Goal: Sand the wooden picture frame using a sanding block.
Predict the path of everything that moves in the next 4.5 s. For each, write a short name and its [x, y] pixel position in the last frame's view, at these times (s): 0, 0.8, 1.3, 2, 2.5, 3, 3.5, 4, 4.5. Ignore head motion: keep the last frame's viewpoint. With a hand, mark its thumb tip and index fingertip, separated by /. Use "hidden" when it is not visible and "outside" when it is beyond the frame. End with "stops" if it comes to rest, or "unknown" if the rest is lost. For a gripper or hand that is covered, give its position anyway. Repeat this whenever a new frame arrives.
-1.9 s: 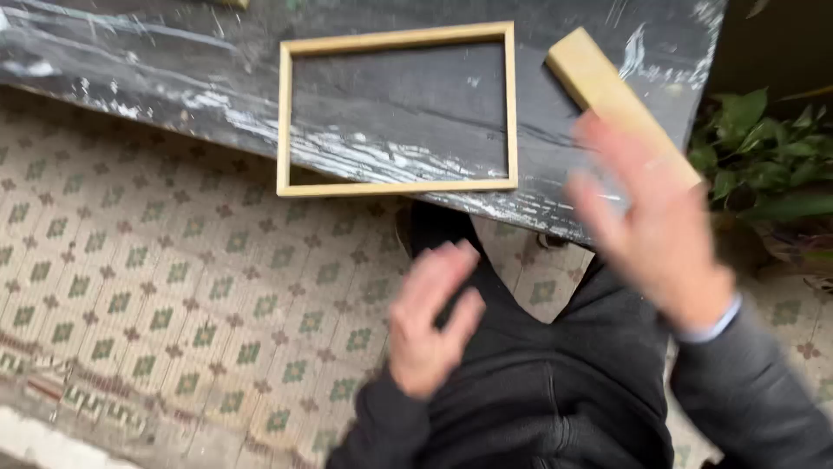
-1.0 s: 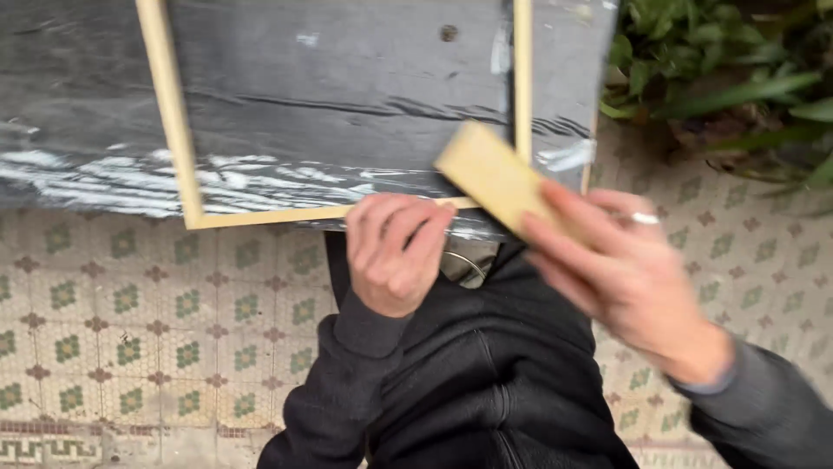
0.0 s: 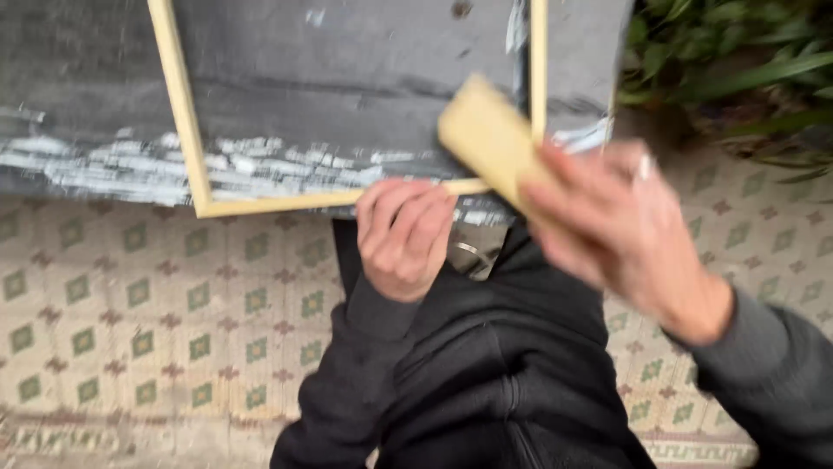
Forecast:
light wooden picture frame: [358, 65] [348, 44] [348, 44] [364, 47] [366, 47] [367, 29] [377, 15] [360, 30] [354, 46]
yellow sanding block: [536, 180] [541, 174] [565, 178] [580, 175] [600, 157] [600, 143] [577, 132] [555, 139] [537, 163]
left hand: [456, 195]/[454, 193] [452, 184]/[454, 181] [445, 178]/[452, 177] [449, 176]/[454, 176] [452, 181]/[456, 177] [457, 190]/[458, 190] [460, 198]/[462, 189] [461, 193]/[457, 187] [457, 193]/[456, 191]
right hand: [537, 235]/[528, 187] [528, 245]/[538, 187] [562, 251]/[564, 188] [581, 239]/[584, 176] [583, 199]/[602, 115] [579, 188]/[594, 127] [575, 200]/[576, 123] [559, 212]/[552, 141] [546, 228]/[538, 153]

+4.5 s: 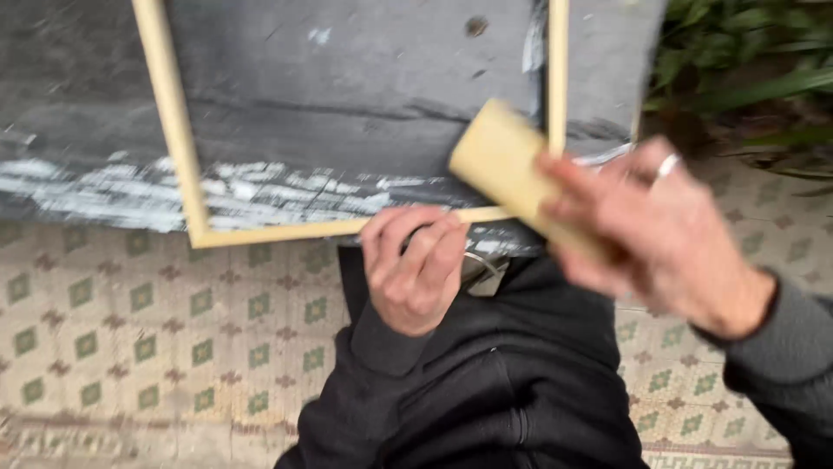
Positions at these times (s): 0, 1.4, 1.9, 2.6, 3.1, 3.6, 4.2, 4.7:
light wooden picture frame: [363, 90] [365, 71] [364, 81] [359, 86] [365, 80] [369, 73] [377, 90] [375, 90]
yellow sanding block: [553, 198] [580, 186] [576, 205] [567, 205] [577, 176] [598, 187] [599, 233] [599, 229]
right hand: [559, 260]/[555, 187] [566, 235]/[579, 174] [558, 259]/[572, 203] [556, 258]/[574, 213] [574, 224]/[606, 180] [600, 239]/[608, 177] [623, 289]/[602, 253] [620, 278]/[595, 244]

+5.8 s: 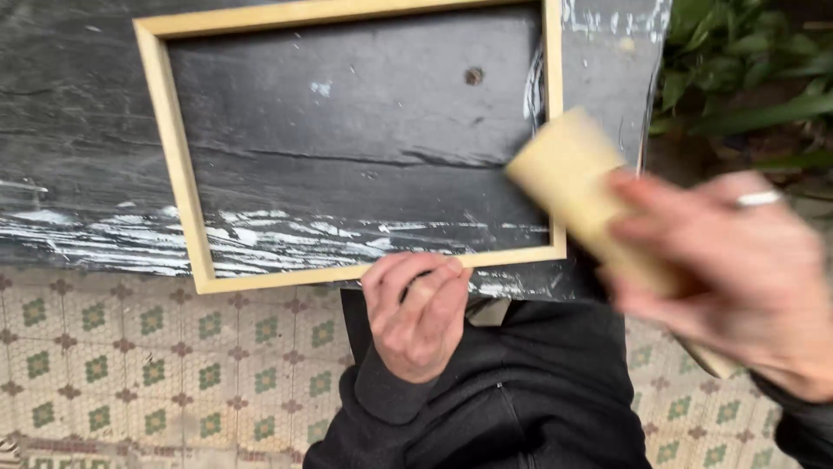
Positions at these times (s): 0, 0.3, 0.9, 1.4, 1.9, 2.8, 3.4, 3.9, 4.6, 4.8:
yellow sanding block: [625, 240] [576, 231] [589, 235] [588, 238] [591, 245] [556, 209] [574, 254] [565, 253] [560, 207] [573, 200]
left hand: [465, 261]/[458, 268] [468, 267]/[478, 259] [471, 268]/[477, 255] [463, 262]/[472, 250] [461, 263]/[470, 251] [474, 280]/[477, 262] [466, 269]/[475, 255] [462, 272]/[476, 256] [470, 271]/[475, 259] [471, 275]/[478, 265]
right hand: [614, 286]/[623, 199] [568, 292]/[567, 234] [603, 295]/[594, 246] [599, 302]/[590, 254] [624, 312]/[598, 256] [567, 284]/[552, 228] [609, 328]/[589, 278] [603, 323]/[579, 273] [591, 286]/[573, 251] [598, 267]/[581, 218]

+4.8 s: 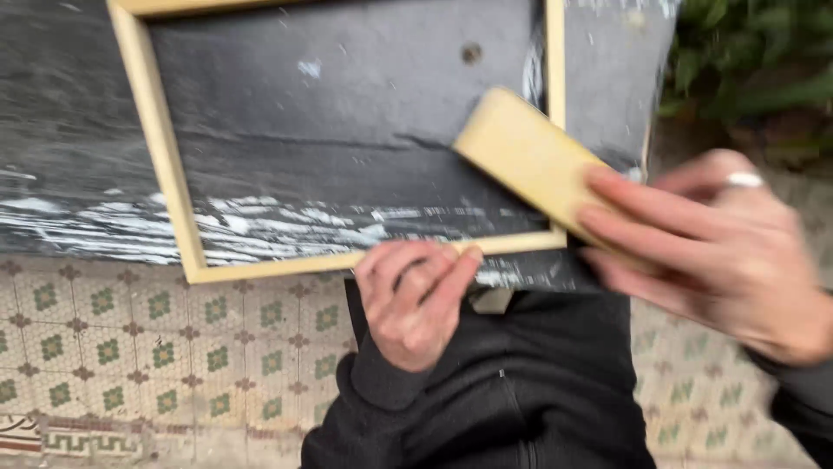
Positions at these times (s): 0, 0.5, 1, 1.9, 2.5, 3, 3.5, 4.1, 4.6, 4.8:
light wooden picture frame: [355, 124] [361, 129] [363, 136] [358, 136] [370, 133] [421, 152] [453, 137] [424, 118] [422, 122] [414, 117]
yellow sanding block: [577, 193] [591, 204] [604, 211] [559, 251] [672, 269] [731, 278] [803, 262] [611, 233] [591, 222] [593, 241]
left hand: [468, 270]/[475, 260] [470, 271]/[476, 262] [469, 273]/[472, 264] [470, 272]/[477, 262] [496, 279]/[495, 275] [622, 309]/[642, 252] [548, 277]/[572, 219] [472, 271]/[481, 252] [469, 270]/[479, 251] [463, 261]/[472, 253]
right hand: [601, 262]/[584, 212] [634, 265]/[607, 220] [635, 274]/[612, 222] [604, 313]/[580, 262] unknown

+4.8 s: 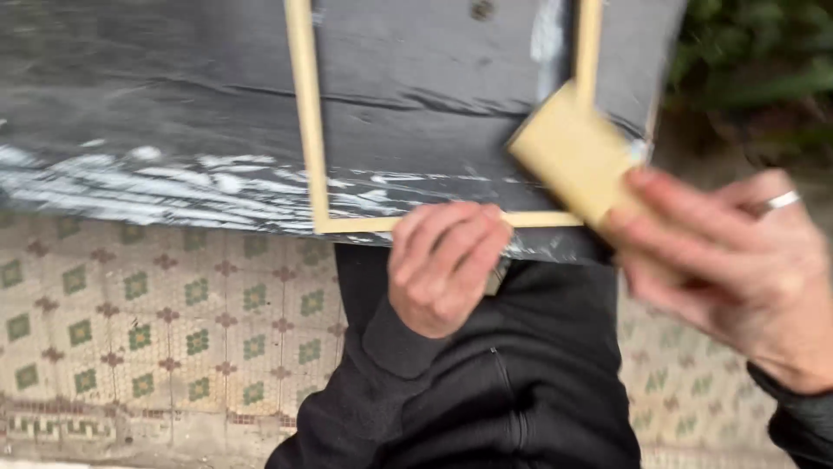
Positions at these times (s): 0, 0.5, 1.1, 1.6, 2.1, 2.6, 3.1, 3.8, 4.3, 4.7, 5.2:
light wooden picture frame: [445, 63] [455, 69] [443, 64] [434, 60] [434, 56] [447, 49] [437, 33] [439, 38] [432, 43] [455, 53] [455, 60]
yellow sanding block: [625, 203] [639, 201] [569, 192] [557, 196] [560, 204] [581, 216] [572, 220] [573, 202] [560, 211] [631, 182] [634, 204]
left hand: [487, 223]/[501, 212] [493, 229]/[503, 218] [494, 238]/[504, 218] [488, 242]/[502, 220] [493, 242]/[502, 218] [492, 240]/[507, 215] [496, 242]/[511, 218] [494, 238]/[505, 218] [488, 242]/[499, 225] stops
right hand: [614, 267]/[605, 211] [618, 260]/[616, 212] [598, 268]/[588, 218] [587, 274]/[577, 220] [606, 268]/[589, 218] [630, 269]/[612, 218] [610, 286]/[602, 227] [607, 274]/[596, 215] [600, 278]/[588, 225] [614, 258]/[617, 204] [632, 262]/[624, 212]

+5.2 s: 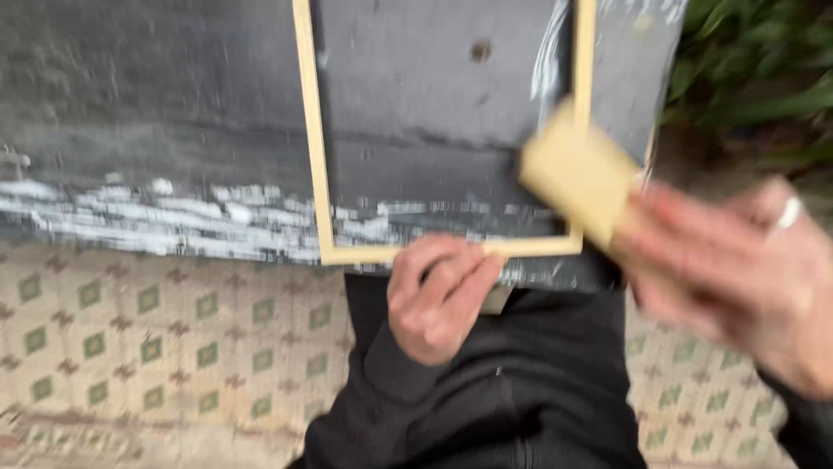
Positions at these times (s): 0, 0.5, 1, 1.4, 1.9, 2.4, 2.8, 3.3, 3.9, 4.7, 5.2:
light wooden picture frame: [445, 85] [434, 71] [425, 65] [427, 64] [430, 64] [438, 62] [421, 67] [432, 72] [452, 67] [439, 82] [376, 81]
yellow sanding block: [627, 221] [613, 226] [592, 234] [554, 210] [565, 208] [582, 191] [590, 258] [577, 263] [725, 286] [734, 253] [567, 206]
left hand: [482, 258]/[492, 241] [483, 248]/[490, 237] [482, 247]/[485, 236] [486, 247]/[493, 237] [487, 257]/[494, 244] [491, 258]/[497, 245] [485, 251]/[486, 244] [494, 252]/[486, 258] [587, 279]/[622, 244] [454, 241]/[481, 197] [472, 228]/[497, 200]
right hand: [627, 278]/[617, 230] [624, 282]/[609, 236] [616, 287]/[597, 239] [572, 279]/[561, 239] [585, 279]/[578, 233] [617, 264]/[600, 208] [616, 301]/[599, 253] [621, 322]/[607, 281] [729, 341]/[754, 294] [715, 314]/[745, 272] [593, 269]/[592, 218]

